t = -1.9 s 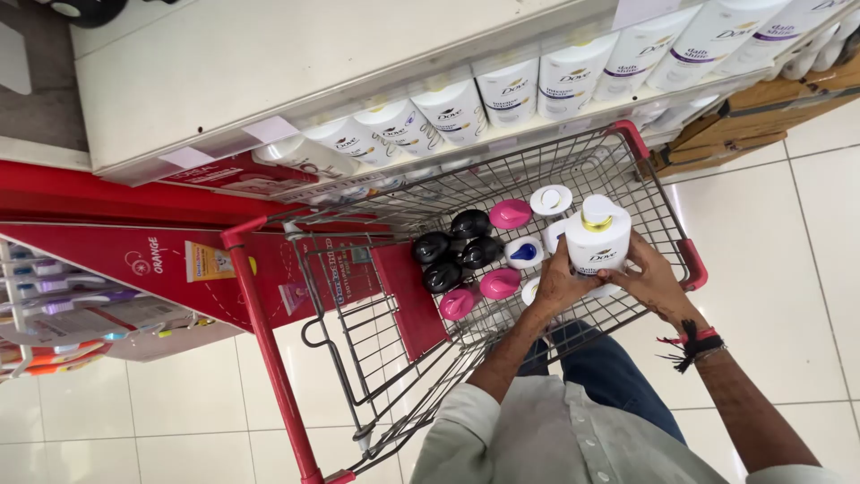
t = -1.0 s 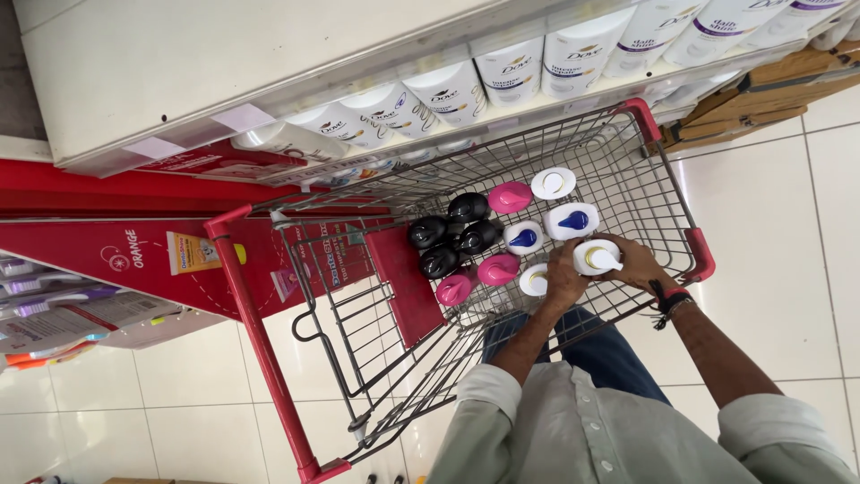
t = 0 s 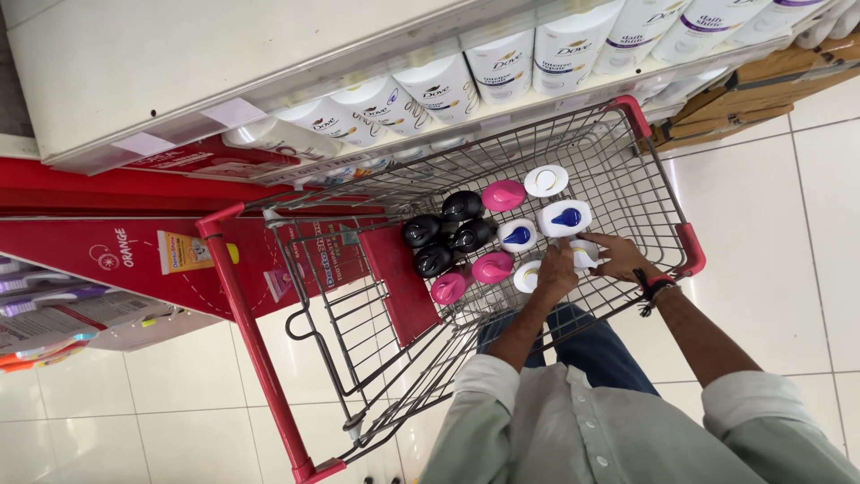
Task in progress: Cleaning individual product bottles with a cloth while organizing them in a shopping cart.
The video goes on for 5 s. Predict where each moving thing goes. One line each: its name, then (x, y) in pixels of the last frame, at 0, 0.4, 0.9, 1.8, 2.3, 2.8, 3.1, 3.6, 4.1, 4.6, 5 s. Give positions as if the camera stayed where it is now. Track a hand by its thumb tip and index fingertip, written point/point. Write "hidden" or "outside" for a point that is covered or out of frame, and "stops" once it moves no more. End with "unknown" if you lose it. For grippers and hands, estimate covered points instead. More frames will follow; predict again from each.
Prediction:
white Dove pump bottle: (583, 255) (566, 266) stops
white Dove pump bottle: hidden hidden outside outside outside outside outside (530, 74) (601, 130) (603, 147) (597, 163)
left hand: (573, 271)/(564, 239) (564, 248)/(553, 217) (515, 139)/(506, 99) outside outside outside outside (556, 144)/(513, 71) (595, 184)/(575, 116) (600, 186)/(585, 128) (594, 195)/(584, 146)
right hand: (591, 277)/(579, 233) (596, 224)/(585, 200) (568, 100)/(556, 63) outside (459, 5)/outside outside outside (537, 135)/(569, 46) (594, 178)/(611, 118) (601, 183)/(622, 126) (592, 191)/(609, 147)

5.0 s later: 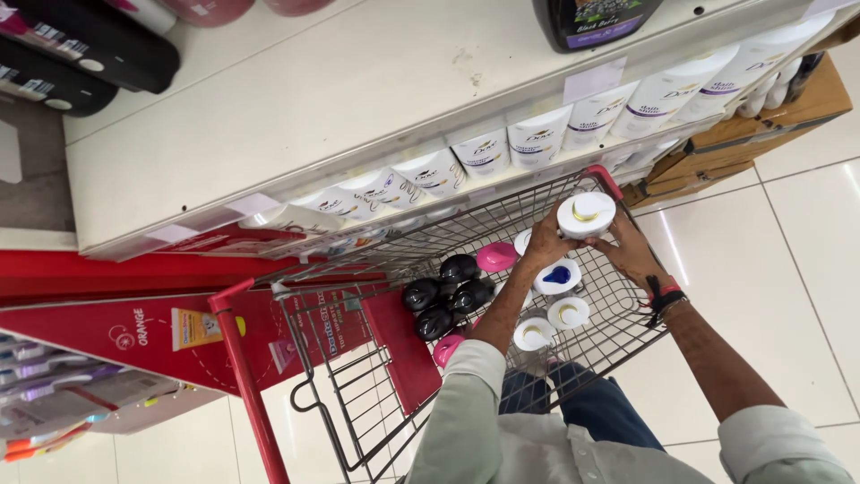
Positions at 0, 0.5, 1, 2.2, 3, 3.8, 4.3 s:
white Dove pump bottle: (586, 216) (592, 234) (588, 236) (562, 235) stops
black Nyle shampoo bottle: (595, 21) (595, 21) (595, 21) (595, 21) (595, 21) outside outside
left hand: (589, 244)/(574, 200) (586, 254)/(582, 220) (572, 249)/(575, 218) (565, 203)/(554, 164) (529, 115)/(481, 61) (563, 35)/outside (573, 52)/outside
right hand: (586, 241)/(597, 200) (586, 253)/(601, 225) (580, 253)/(592, 222) (592, 197)/(588, 165) (586, 126)/(621, 48) (554, 68)/outside (563, 58)/outside

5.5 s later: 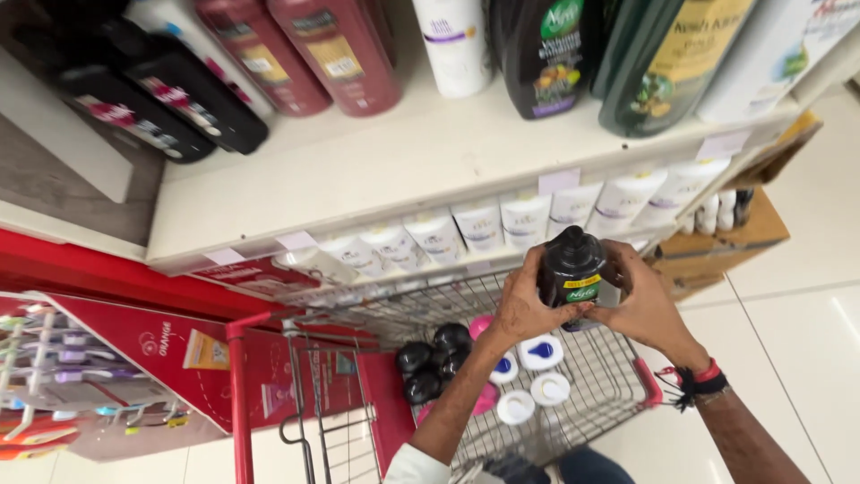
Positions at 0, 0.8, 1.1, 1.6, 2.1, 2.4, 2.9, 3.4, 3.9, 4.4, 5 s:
black Nyle shampoo bottle: (572, 273) (598, 320) (593, 327) (588, 328) (586, 333) (590, 335) (586, 332) (573, 329) stops
black Nyle shampoo bottle: (548, 47) (548, 47) (548, 47) (548, 47) (548, 47) (548, 47) (548, 47) (548, 47) (548, 47) (548, 47) (539, 11)
left hand: (590, 309)/(561, 247) (604, 343)/(595, 304) (599, 347)/(592, 315) (593, 346)/(585, 313) (576, 338)/(584, 314) (589, 347)/(587, 317) (583, 347)/(583, 317) (571, 313)/(564, 295) (568, 257)/(563, 227) (551, 149)/(498, 91) (538, 89)/(470, 33)
right hand: (580, 308)/(596, 244) (601, 343)/(605, 303) (592, 344)/(595, 312) (585, 344)/(591, 316) (584, 350)/(591, 320) (586, 351)/(593, 323) (586, 349)/(595, 321) (589, 307)/(585, 287) (582, 236)/(581, 212) (559, 142)/(590, 76) (522, 115)/(586, 43)

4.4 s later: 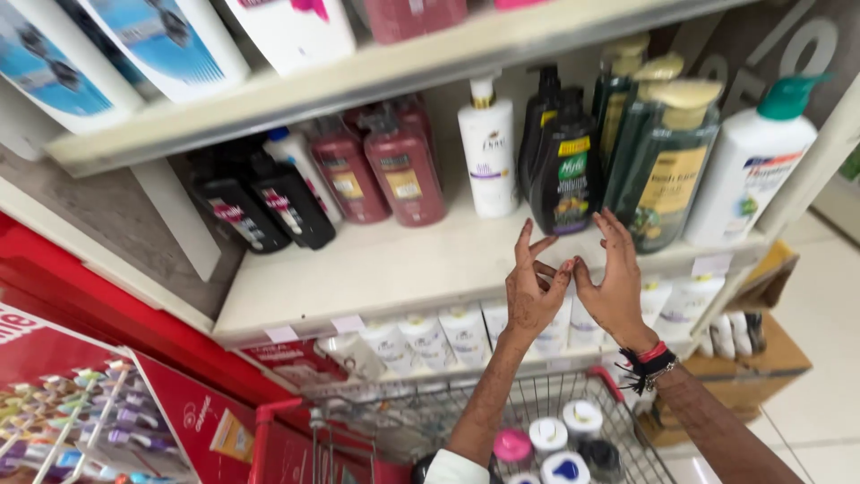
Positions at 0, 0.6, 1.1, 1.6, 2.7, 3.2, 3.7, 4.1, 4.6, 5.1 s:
black Nyle shampoo bottle: (566, 172) (555, 181) (534, 195) (538, 212) (626, 397) (641, 434) (644, 467) (639, 476) stops
left hand: (571, 265)/(526, 220) (557, 219)/(502, 179) (526, 211)/(504, 187) (538, 220)/(518, 197) (628, 420)/(601, 378) (642, 458)/(620, 412) outside/(637, 449) outside/(634, 456) outside/(622, 464) outside/(628, 467)
right hand: (577, 259)/(596, 213) (544, 237)/(591, 187) (536, 228)/(576, 181) (541, 227)/(554, 201) (633, 425)/(643, 384) (650, 468)/(653, 427) outside/(648, 454) outside/(639, 460) outside/(628, 463) outside/(637, 463)

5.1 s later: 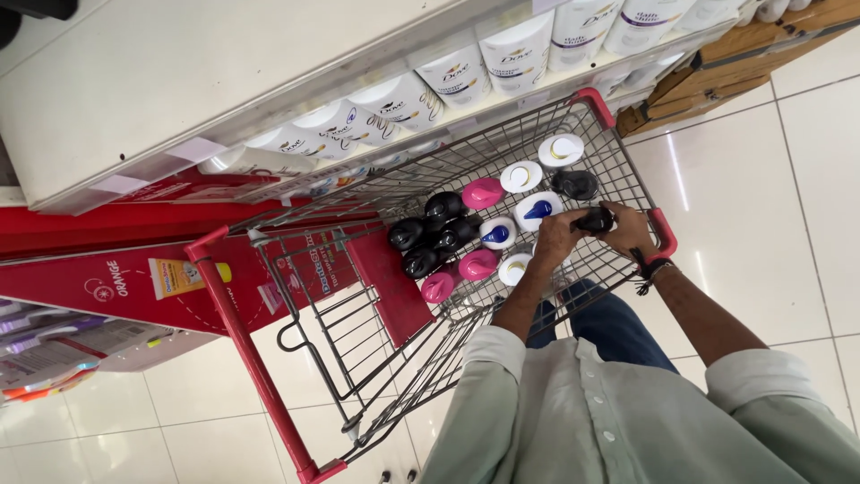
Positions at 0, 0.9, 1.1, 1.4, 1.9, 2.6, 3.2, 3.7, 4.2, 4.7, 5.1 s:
black Nyle shampoo bottle: (595, 221) (613, 275) stops
green Kesh King bottle with gold pump: outside outside outside outside outside outside (703, 28) (637, 183) (615, 225) (612, 258) (622, 264)
left hand: (589, 232)/(592, 209) (596, 100)/(577, 64) (602, 20)/outside outside outside outside (741, 96)/outside (651, 223)/(598, 160) (626, 260)/(593, 209) (618, 282)/(595, 241) (626, 280)/(611, 240)
right hand: (593, 236)/(603, 200) (697, 77)/(701, 51) outside outside outside outside (673, 125)/outside (632, 235)/(653, 152) (617, 265)/(636, 198) (616, 277)/(617, 231) (622, 274)/(616, 239)

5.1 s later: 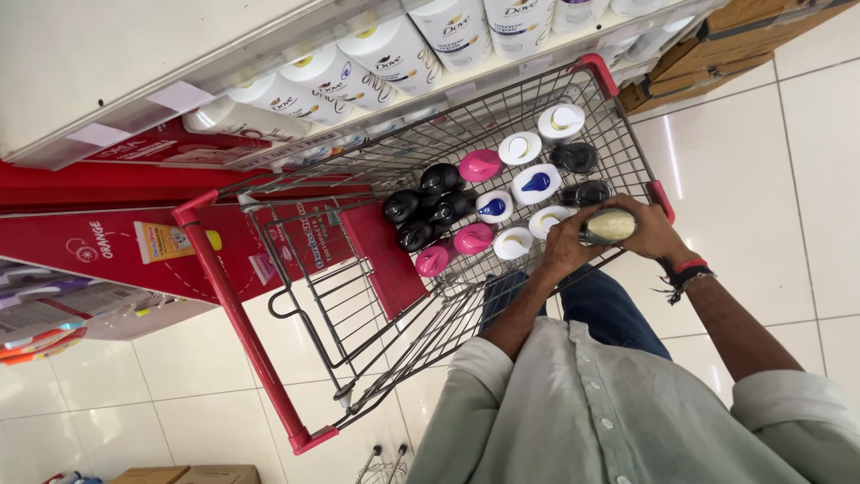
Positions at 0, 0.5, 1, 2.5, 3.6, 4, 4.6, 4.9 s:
green Kesh King bottle with gold pump: (607, 227) (604, 232) (602, 231) (604, 262) hidden hidden hidden hidden
left hand: (611, 246)/(598, 205) (602, 248)/(598, 211) (599, 248)/(592, 213) (636, 105)/(628, 45) outside outside outside outside
right hand: (608, 240)/(603, 204) (603, 244)/(599, 210) (605, 245)/(597, 209) (690, 107)/(708, 63) outside outside outside outside

